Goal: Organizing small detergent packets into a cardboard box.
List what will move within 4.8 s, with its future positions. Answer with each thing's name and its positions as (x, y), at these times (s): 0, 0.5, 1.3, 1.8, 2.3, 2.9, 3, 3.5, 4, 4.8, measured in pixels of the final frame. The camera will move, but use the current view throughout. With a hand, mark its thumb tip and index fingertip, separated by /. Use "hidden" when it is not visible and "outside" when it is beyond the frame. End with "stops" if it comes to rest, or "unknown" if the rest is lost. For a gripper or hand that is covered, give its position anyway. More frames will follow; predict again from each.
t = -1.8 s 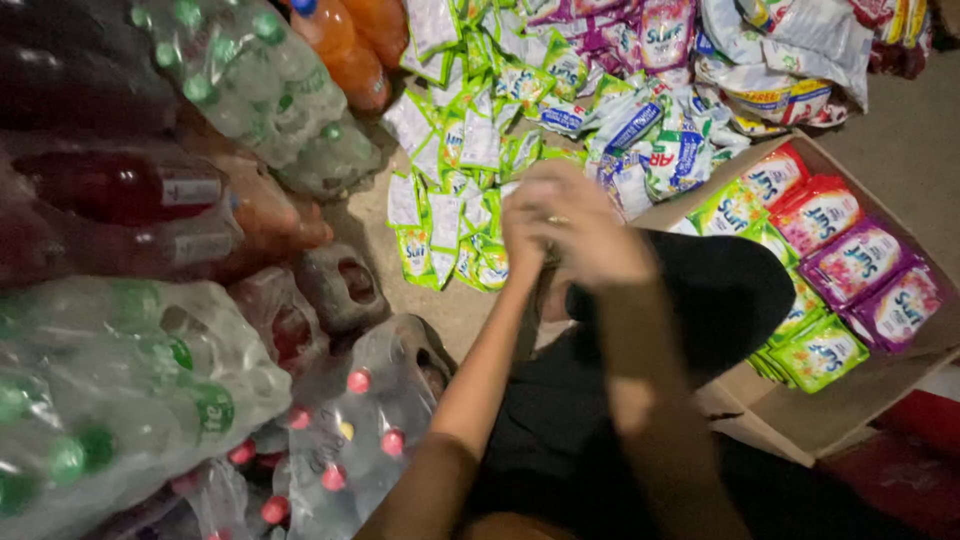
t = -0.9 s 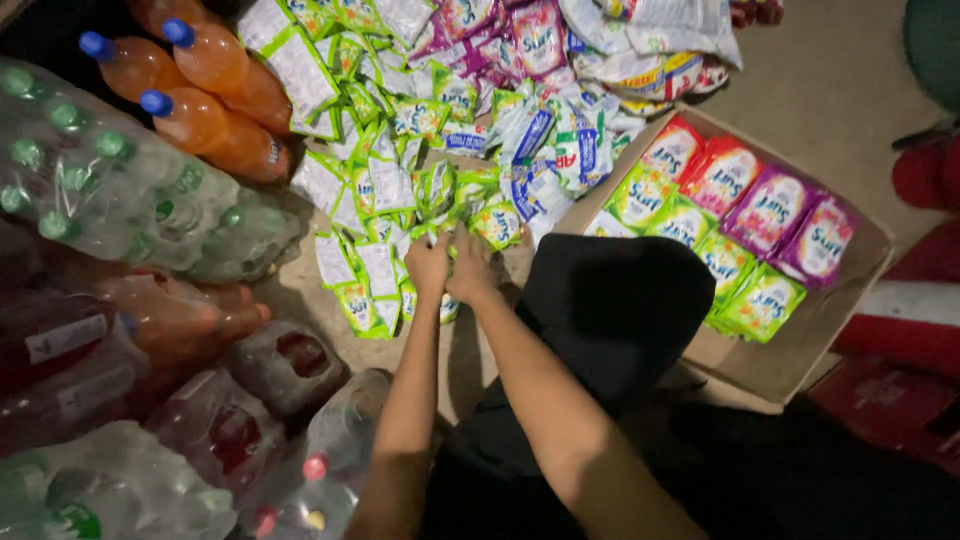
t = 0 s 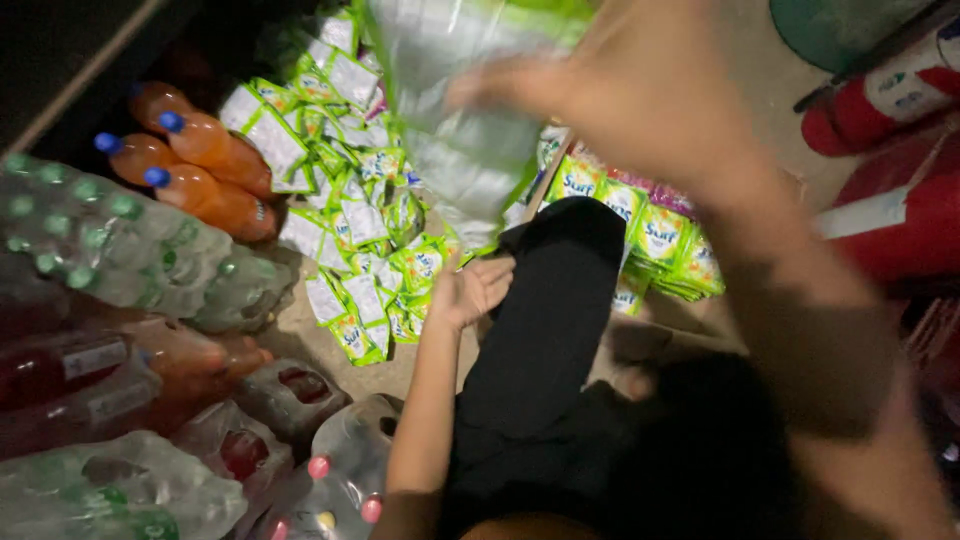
green Surf detergent sachet strip: (465, 120) (838, 71) outside (866, 228) (848, 220) (877, 214) (875, 214) (865, 217) (873, 221) (840, 233)
left hand: (457, 245)/(506, 258) (534, 152)/(547, 159) outside (907, 138)/(907, 168) (856, 179)/(806, 177) (901, 185)/(925, 148) (902, 182)/(924, 148) (888, 180)/(888, 163) (811, 140)/(791, 179) (864, 206)/(856, 181)
right hand: (493, 96)/(558, 75) outside unknown

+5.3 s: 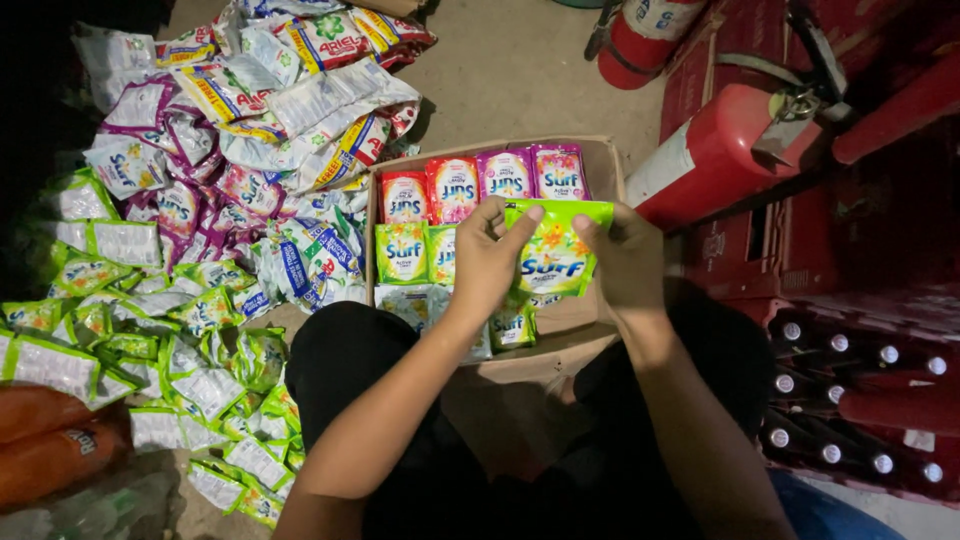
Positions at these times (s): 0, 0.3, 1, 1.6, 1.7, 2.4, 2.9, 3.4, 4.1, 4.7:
green Surf detergent sachet strip: (555, 249) (558, 249) (565, 246) (561, 245) (555, 246) (597, 227) (532, 230) (561, 228) (558, 246) (563, 240)
left hand: (534, 213)/(510, 236) (526, 203)/(523, 231) (552, 237)/(536, 210) (547, 229)/(540, 216) (545, 221)/(533, 200) (510, 196)/(558, 247) (464, 154)/(511, 154) (558, 244)/(544, 187) (553, 236)/(539, 218) (554, 229)/(550, 184)
right hand: (583, 219)/(578, 217) (584, 220)/(582, 219) (585, 219)/(584, 220) (557, 257)/(566, 215) (554, 250)/(558, 225) (614, 223)/(642, 210) (557, 279)/(573, 257) (566, 237)/(594, 215) (559, 244)/(608, 208) (566, 233)/(582, 186)

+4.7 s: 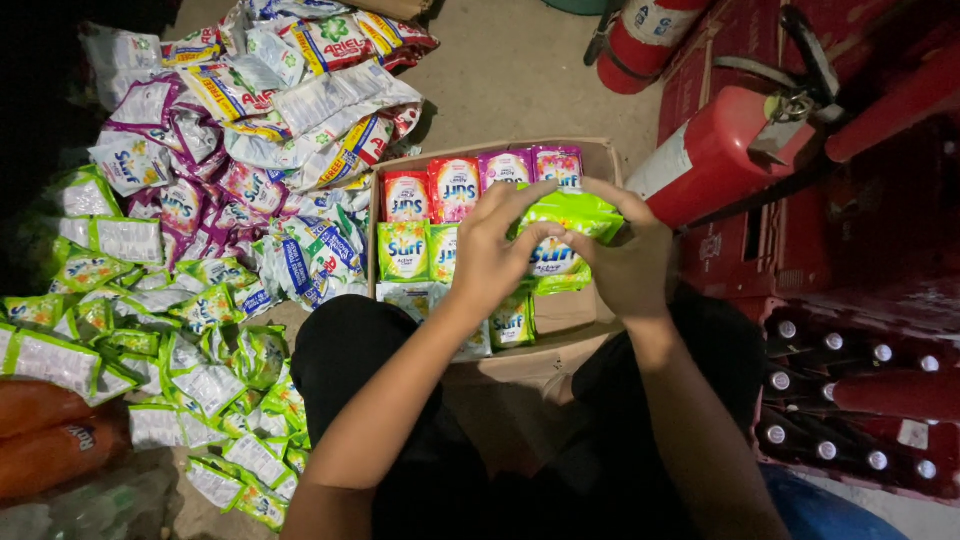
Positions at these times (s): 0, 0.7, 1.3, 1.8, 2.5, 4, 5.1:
green Surf detergent sachet strip: (564, 240) (561, 251) (559, 234) (541, 225) (567, 214) (538, 234) (492, 276)
left hand: (556, 229)/(552, 184) (549, 221)/(535, 204) (560, 224)/(511, 179) (513, 176)/(494, 174) (513, 185)/(547, 195) (438, 202)/(487, 214) (469, 259)/(469, 255)
right hand: (566, 233)/(583, 186) (562, 233)/(584, 215) (583, 205)/(600, 162) (548, 237)/(525, 231) (602, 199)/(556, 198) (546, 226)/(564, 189) (498, 218)/(505, 221)

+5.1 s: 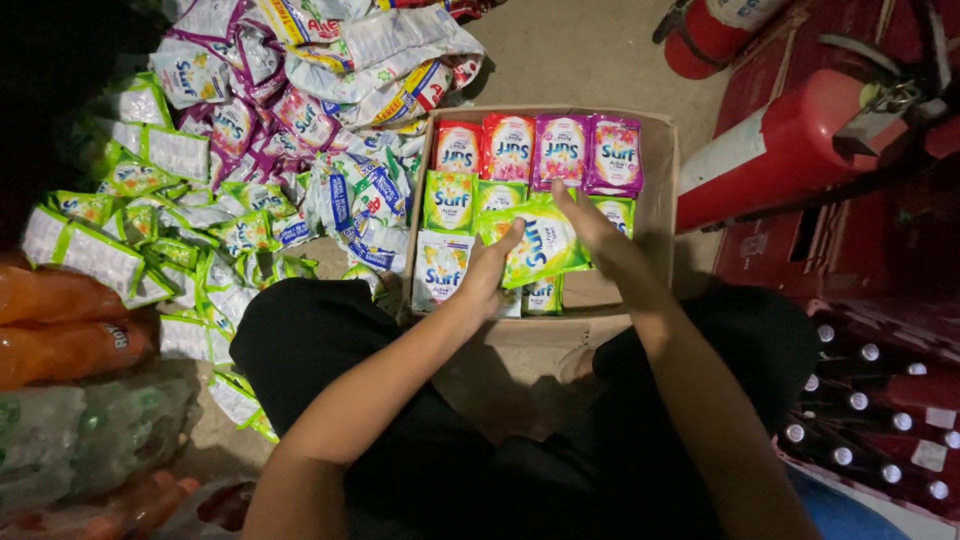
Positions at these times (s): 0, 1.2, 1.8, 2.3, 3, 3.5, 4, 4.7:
green Surf detergent sachet strip: (540, 243) (557, 244) (587, 277) (583, 302) (590, 309) (591, 316) (593, 315) (584, 316)
left hand: (521, 222)/(519, 218) (557, 227)/(559, 219) (587, 262)/(587, 253) (581, 298)/(579, 279) (590, 306)/(571, 285) (589, 311)/(568, 298) (592, 313)/(586, 302) (583, 295)/(573, 306)
right hand: (560, 182)/(561, 187) (588, 202)/(562, 201) (597, 246)/(584, 247) (583, 287)/(576, 285) (612, 253)/(598, 259) (588, 305)/(592, 301) (598, 268)/(596, 256) (585, 294)/(581, 308)

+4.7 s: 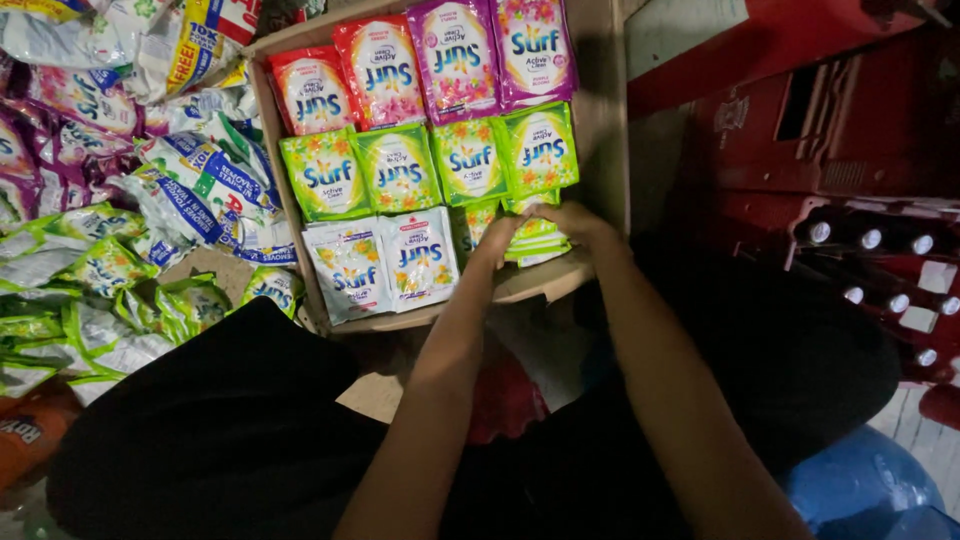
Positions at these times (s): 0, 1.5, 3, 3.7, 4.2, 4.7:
left hand: (529, 211)/(522, 223) (535, 252)/(526, 222) (558, 259)/(544, 244) (551, 260)/(538, 247) (509, 207)/(494, 185) (484, 181)/(491, 141)
right hand: (530, 210)/(531, 224) (534, 205)/(526, 206) (519, 231)/(520, 219) (486, 238)/(513, 210) (540, 167)/(551, 140) (526, 172)/(493, 114)

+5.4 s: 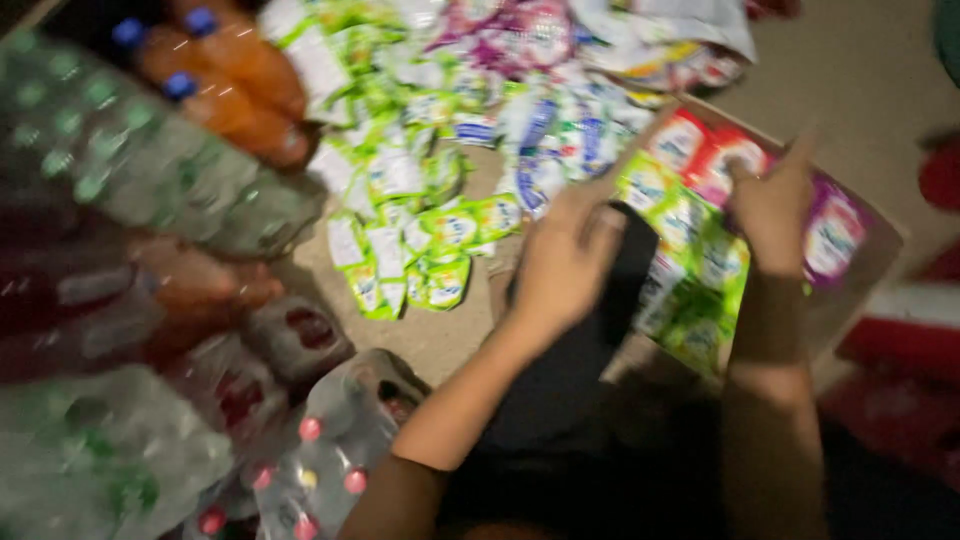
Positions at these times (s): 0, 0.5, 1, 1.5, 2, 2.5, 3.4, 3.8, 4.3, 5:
green Surf detergent sachet strip: (465, 224) (465, 224) (484, 221) (469, 183) outside outside (855, 280) (870, 285) (888, 288) (893, 262)
left hand: (613, 220)/(603, 192) (433, 254)/(431, 250) (485, 218)/(468, 198) (466, 167)/(448, 174) outside unknown
right hand: (737, 167)/(814, 117) (424, 220)/(423, 200) (493, 220)/(505, 201) (508, 192)/(498, 190) (744, 34)/(716, 62) unknown

